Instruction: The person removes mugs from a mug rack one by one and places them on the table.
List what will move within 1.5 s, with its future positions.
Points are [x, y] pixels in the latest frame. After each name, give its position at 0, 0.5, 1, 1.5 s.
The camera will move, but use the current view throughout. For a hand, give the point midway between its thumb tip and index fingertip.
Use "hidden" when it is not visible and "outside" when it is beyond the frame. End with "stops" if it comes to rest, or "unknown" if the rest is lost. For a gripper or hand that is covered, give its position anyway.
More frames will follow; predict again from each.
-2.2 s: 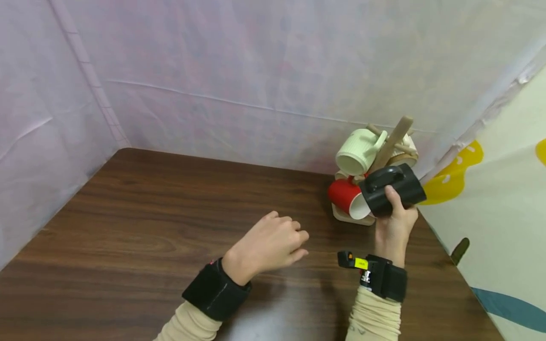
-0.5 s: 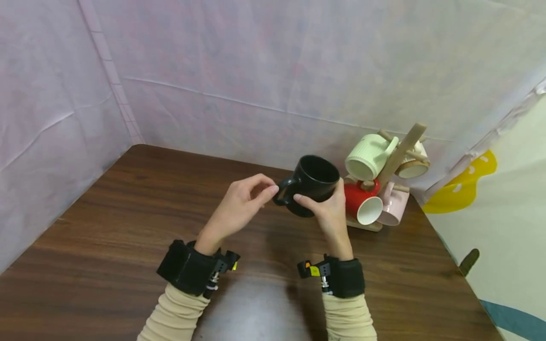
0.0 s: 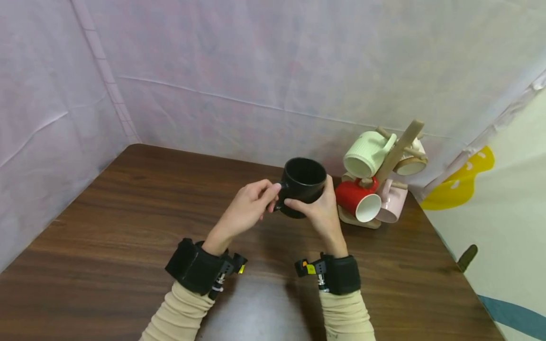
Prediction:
black mug: [302, 187] [291, 190] [281, 177] [260, 168]
left hand: [276, 195] [266, 193] [258, 187] [239, 179]
right hand: [297, 185] [295, 183] [309, 178] [338, 167]

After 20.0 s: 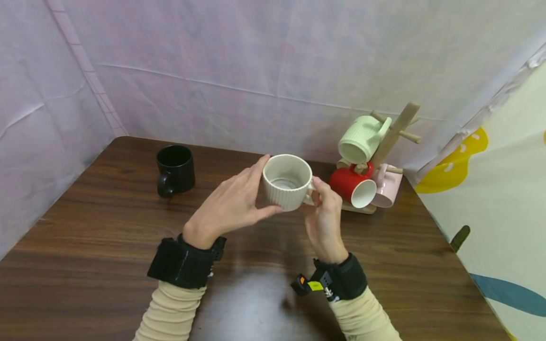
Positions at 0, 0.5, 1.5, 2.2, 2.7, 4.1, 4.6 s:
white ribbed mug: [287, 182] [283, 183] [280, 184] [280, 185] [278, 184] [268, 173] [261, 171]
left hand: [273, 184] [274, 187] [274, 188] [274, 188] [273, 188] [263, 178] [257, 175]
right hand: [311, 188] [305, 185] [303, 189] [302, 189] [297, 184] [337, 161] [351, 153]

